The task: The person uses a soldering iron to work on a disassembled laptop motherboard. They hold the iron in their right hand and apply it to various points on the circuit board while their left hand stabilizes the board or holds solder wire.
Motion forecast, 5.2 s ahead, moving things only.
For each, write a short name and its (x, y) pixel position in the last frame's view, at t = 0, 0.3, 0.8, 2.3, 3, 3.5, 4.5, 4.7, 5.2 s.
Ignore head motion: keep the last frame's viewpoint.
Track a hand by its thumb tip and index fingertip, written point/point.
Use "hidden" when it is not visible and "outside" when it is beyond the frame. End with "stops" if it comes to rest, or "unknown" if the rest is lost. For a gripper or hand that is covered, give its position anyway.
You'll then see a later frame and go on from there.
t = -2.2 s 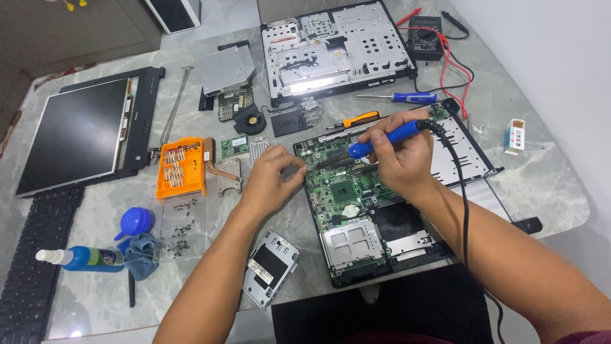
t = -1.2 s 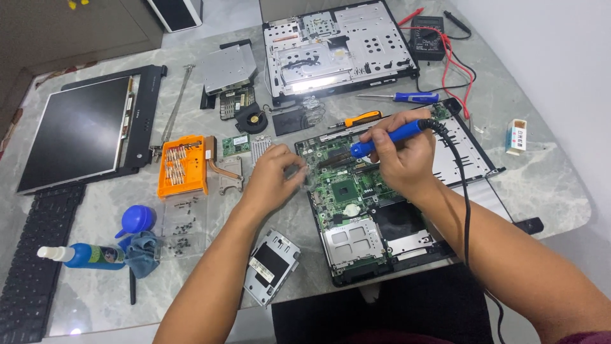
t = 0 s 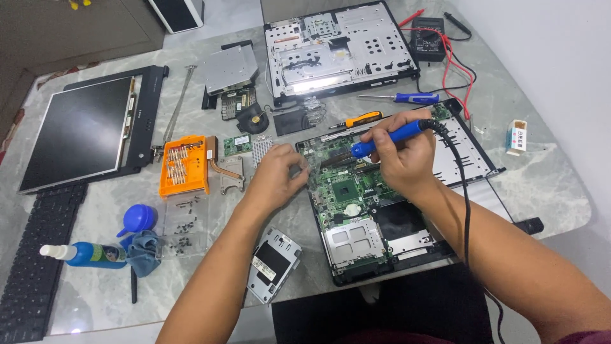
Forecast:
blue soldering iron: (373, 146) (374, 145) (373, 145) (374, 146) (373, 145) (373, 146) (373, 146) (379, 141) (394, 126)
left hand: (309, 172)/(304, 170) (309, 171)/(305, 169) (310, 173)/(306, 170) (311, 173)/(307, 172) (312, 172)/(306, 171) (312, 174)/(307, 171) (309, 170)/(306, 168) (294, 159)/(293, 160) (268, 155)/(269, 146)
right hand: (377, 126)/(391, 128) (377, 126)/(391, 128) (377, 126)/(391, 127) (377, 127)/(391, 128) (377, 126)/(390, 128) (376, 127)/(391, 129) (378, 127)/(391, 128) (387, 124)/(400, 124) (423, 104)/(429, 105)

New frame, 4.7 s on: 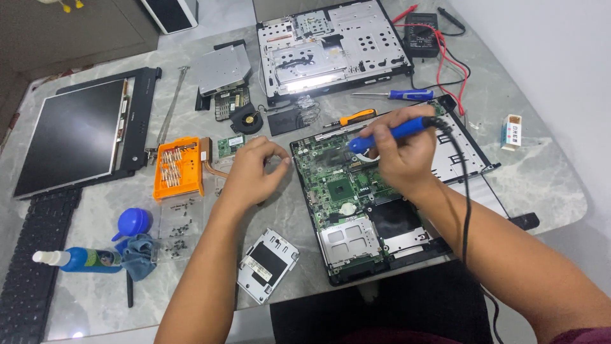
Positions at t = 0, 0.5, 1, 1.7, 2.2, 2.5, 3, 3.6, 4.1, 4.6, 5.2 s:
blue soldering iron: (371, 140) (386, 124) (393, 113) (407, 124) (405, 132) (397, 138) (388, 134) (379, 125) (373, 128) (371, 128) (376, 126)
small blue solder wire spool: hidden (249, 156) (225, 145) (255, 173) (281, 169) (284, 164) (281, 162) stops
left hand: (288, 160)/(287, 160) (262, 156)/(262, 147) (238, 139)/(240, 131) (262, 149)/(254, 140) (296, 170)/(294, 160) (301, 164)/(301, 162) (302, 163)/(296, 170) (297, 157)/(299, 164) (299, 159)/(298, 167) stops
right hand: (379, 122)/(392, 122) (414, 101)/(421, 102) (429, 90)/(434, 93) (436, 110)/(447, 106) (426, 109)/(430, 108) (413, 114)/(421, 112) (404, 111)/(415, 110) (400, 99)/(409, 104) (392, 102)/(401, 105) (389, 104)/(398, 106) (394, 100)/(403, 105)

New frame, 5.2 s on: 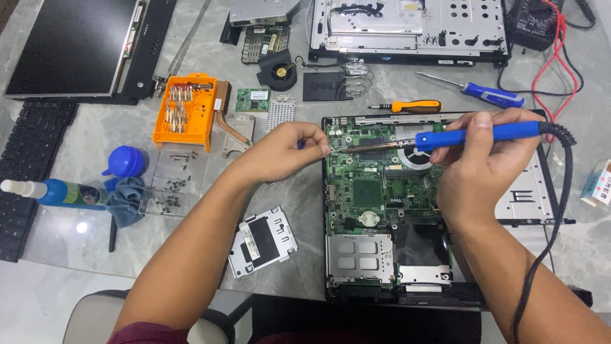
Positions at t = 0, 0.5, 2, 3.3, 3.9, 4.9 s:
blue soldering iron: (442, 139) (435, 140) (431, 148) (436, 149) (449, 132) (438, 136)
left hand: (330, 148)/(325, 156) (317, 146)/(317, 152) stops
right hand: (484, 113)/(494, 123) (475, 117)/(487, 122) (465, 128)/(485, 130) (475, 128)/(493, 133) (498, 108)/(504, 120) (473, 113)/(484, 122)

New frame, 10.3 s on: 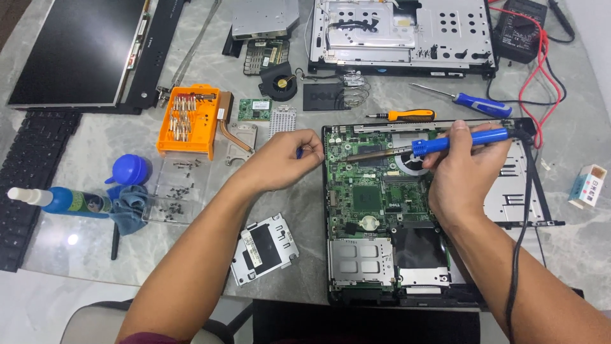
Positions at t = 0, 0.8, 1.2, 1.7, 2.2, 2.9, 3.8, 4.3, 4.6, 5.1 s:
blue soldering iron: (431, 145) (516, 101) (512, 142) (516, 146) (440, 158) (433, 159) stops
small blue solder wire spool: (300, 152) (296, 151) (295, 151) (287, 149) (292, 154) stops
left hand: (319, 155)/(320, 161) (315, 153)/(317, 158) (312, 155)/(315, 160) (303, 152)/(308, 155) (314, 157)/(318, 163) stops
right hand: (460, 124)/(475, 133) (558, 130)/(575, 91) (579, 192)/(516, 191) (518, 159)/(520, 143) (442, 167)/(444, 150) (437, 168)/(434, 151) stops

